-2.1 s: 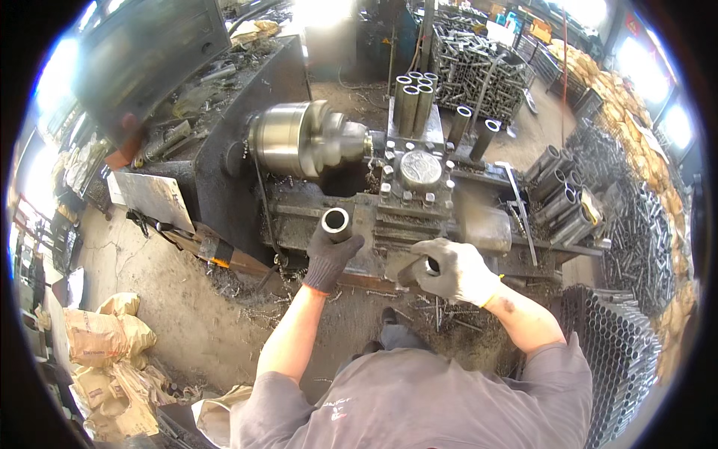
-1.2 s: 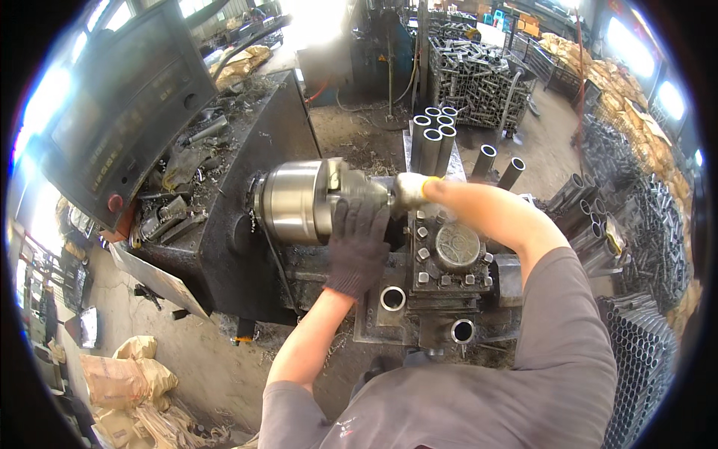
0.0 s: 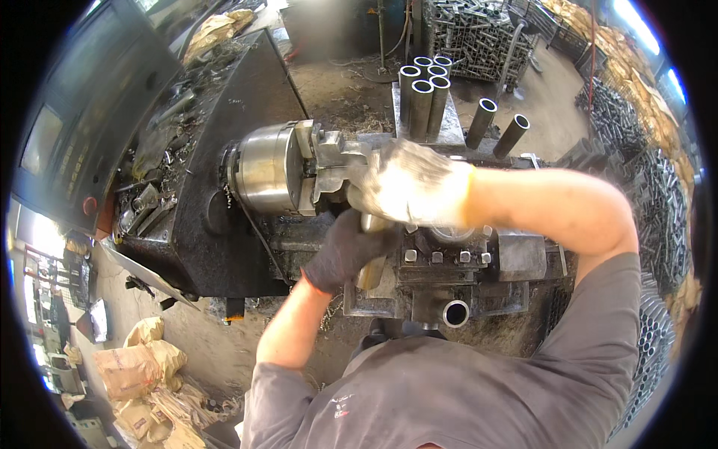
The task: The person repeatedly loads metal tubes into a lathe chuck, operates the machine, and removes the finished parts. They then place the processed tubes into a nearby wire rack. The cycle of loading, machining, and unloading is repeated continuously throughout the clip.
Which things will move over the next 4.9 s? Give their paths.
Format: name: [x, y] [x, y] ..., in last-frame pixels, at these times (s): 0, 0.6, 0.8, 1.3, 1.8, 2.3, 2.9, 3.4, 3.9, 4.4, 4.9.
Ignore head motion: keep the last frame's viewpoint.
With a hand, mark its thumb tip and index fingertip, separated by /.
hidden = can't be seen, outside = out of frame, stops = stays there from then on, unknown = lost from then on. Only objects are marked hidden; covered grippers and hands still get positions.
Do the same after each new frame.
short steel tube: [372, 249] [412, 168] [406, 165] [368, 165] [363, 167] [363, 167] [363, 167] hidden hidden hidden hidden
short steel tube: hidden hidden hidden hidden [531, 144] [446, 382] [339, 424] outside outside stops
left hand: [399, 232]/[392, 206] [259, 309]/[264, 308] [224, 326]/[236, 322] [225, 322]/[237, 322] [125, 175]/[102, 165] [361, 368]/[342, 324] outside [433, 445]/[434, 442] outside/[480, 447] outside outside/[463, 447]
right hand: [378, 195]/[363, 191] [439, 182]/[439, 171] [428, 181]/[425, 165] [443, 170]/[443, 165] [525, 142]/[533, 132] [433, 389]/[416, 385] [353, 429]/[335, 419] outside outside unknown

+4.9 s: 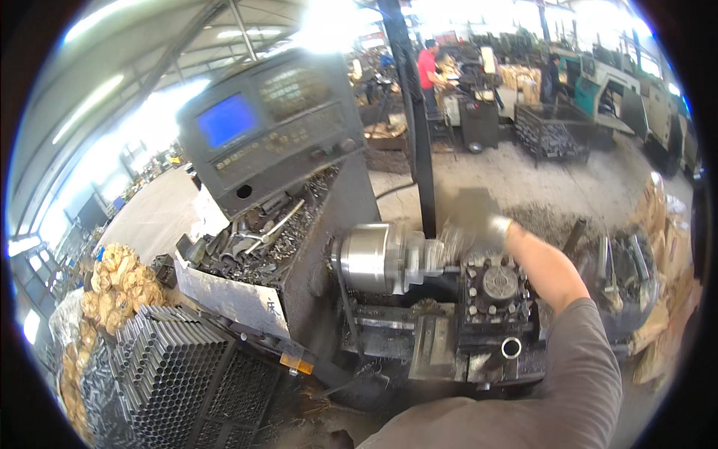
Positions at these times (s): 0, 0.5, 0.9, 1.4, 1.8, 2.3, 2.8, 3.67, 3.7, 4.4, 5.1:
short steel tube: [499, 356] [499, 356] [499, 356] [499, 356] [499, 356] [490, 358] [475, 231] [439, 261] [441, 261] [443, 255] hidden
short steel tube: [442, 257] [442, 257] [444, 258] [576, 246] [568, 410] hidden hidden hidden hidden hidden hidden
left hand: [340, 420]/[335, 422] [363, 432]/[358, 430] [371, 439]/[366, 437] [345, 371]/[341, 365] [353, 296]/[329, 281] [355, 301]/[336, 285] [350, 309]/[329, 296] [289, 374]/[296, 376] [290, 374]/[297, 375] [329, 181]/[311, 156] outside
right hand: [469, 242]/[463, 230] [445, 270]/[451, 263] [470, 263]/[474, 264] [566, 276]/[572, 259] [574, 394]/[580, 390] [486, 361]/[495, 340] [501, 241]/[500, 232] [445, 260]/[439, 233] [446, 256]/[442, 228] [500, 364]/[491, 350] [348, 432]/[340, 427]

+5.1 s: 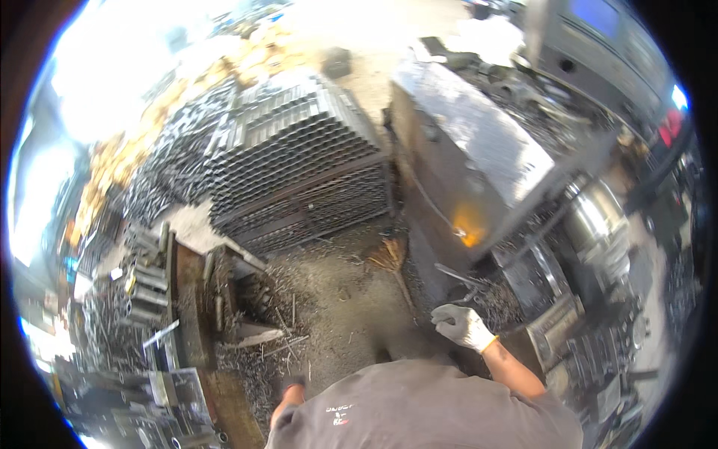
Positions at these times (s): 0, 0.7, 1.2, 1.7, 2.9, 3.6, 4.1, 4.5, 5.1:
short steel tube: hidden hidden [249, 138] [262, 281] outside stops
short steel tube: hidden hidden [245, 144] [261, 276] [134, 408] [125, 416] stops
left hand: [315, 361]/[308, 363] [320, 363]/[322, 368] [303, 335]/[304, 343] [263, 325]/[234, 323] outside outside outside outside outside
right hand: [440, 324]/[436, 313] [256, 174]/[263, 148] [258, 151]/[264, 153] [261, 268]/[260, 275] [133, 408]/[125, 403] outside [174, 440]/[179, 445] [165, 437]/[167, 432] [133, 434]/[142, 436]

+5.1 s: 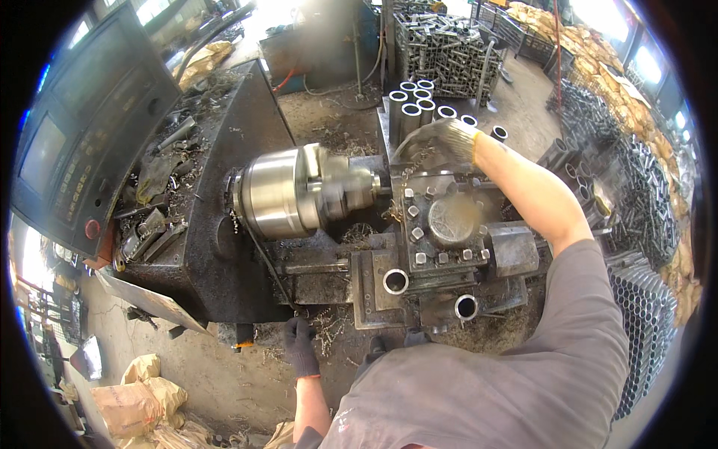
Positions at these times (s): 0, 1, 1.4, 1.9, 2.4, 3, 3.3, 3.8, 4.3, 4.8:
short steel tube: [371, 185] [371, 185] [371, 185] [379, 188] [384, 190] [427, 181] [428, 184] [428, 184] hidden hidden
short steel tube: [394, 285] [394, 285] [394, 285] [394, 285] [394, 285] [394, 285] [383, 280] [406, 158] [400, 186] [389, 183]
left hand: [303, 320]/[301, 316] [385, 218]/[380, 212] [354, 174]/[345, 163] [382, 193]/[378, 161] [381, 188]/[376, 166] [383, 156]/[373, 145] [313, 129]/[296, 117] [248, 333]/[260, 331] [224, 357]/[241, 364] [225, 351]/[238, 357]
right hand: [410, 132]/[401, 141] [435, 166]/[436, 165] [439, 168]/[436, 166] [384, 198]/[381, 198] [402, 190]/[393, 192] [460, 182]/[453, 171] [391, 285]/[388, 279] [438, 170]/[437, 156] [426, 197]/[425, 186] [405, 189]/[391, 176]

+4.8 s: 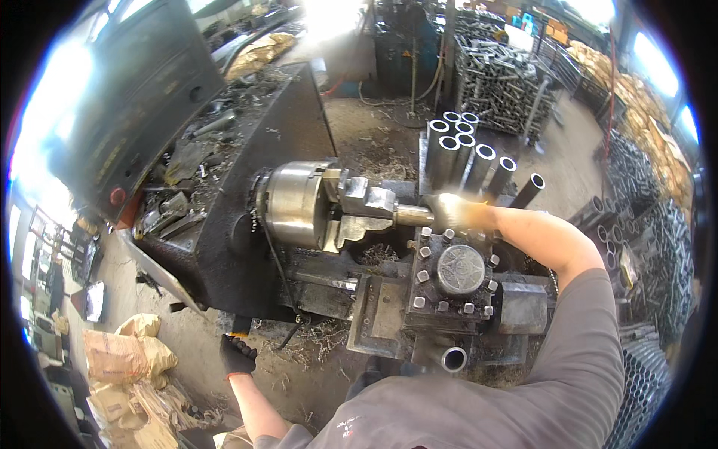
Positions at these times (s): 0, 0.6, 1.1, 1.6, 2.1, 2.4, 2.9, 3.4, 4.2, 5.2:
short steel tube: hidden [457, 205] [568, 230] [384, 419] [314, 447] outside outside hidden hidden hidden
short steel tube: [413, 214] [393, 210] [393, 210] [393, 210] [393, 210] hidden hidden hidden hidden hidden
left hand: [221, 334]/[232, 343] [220, 337]/[216, 340] [159, 169]/[143, 153] [387, 418]/[377, 381] outside outside outside outside outside unknown
right hand: [430, 222]/[419, 206] [478, 217]/[477, 208] [570, 227]/[572, 215] [373, 428]/[356, 409] outside/[310, 436] outside outside outside unknown

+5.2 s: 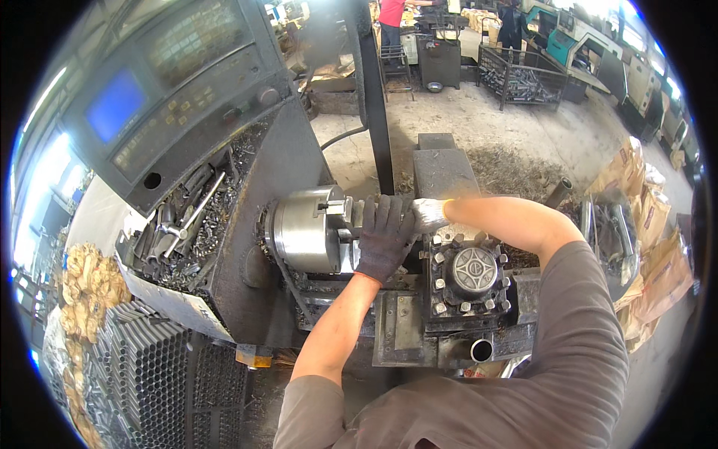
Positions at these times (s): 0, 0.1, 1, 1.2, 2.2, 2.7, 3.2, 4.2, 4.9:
short steel tube: [471, 352] [471, 352] [471, 352] [471, 352] [423, 226] [393, 224] [393, 224] hidden hidden
left hand: [410, 235]/[411, 207] [410, 236]/[412, 210] [402, 233]/[401, 213] [404, 231]/[398, 211] [255, 368]/[259, 360] [246, 366]/[253, 363] [251, 148]/[219, 122] outside outside
right hand: [410, 243]/[410, 236] [418, 239]/[420, 238] [553, 366]/[556, 364] [542, 355]/[549, 341] [443, 235]/[445, 228] [432, 228]/[421, 189] [523, 315]/[512, 298] outside/[292, 448] [144, 432]/[128, 419]

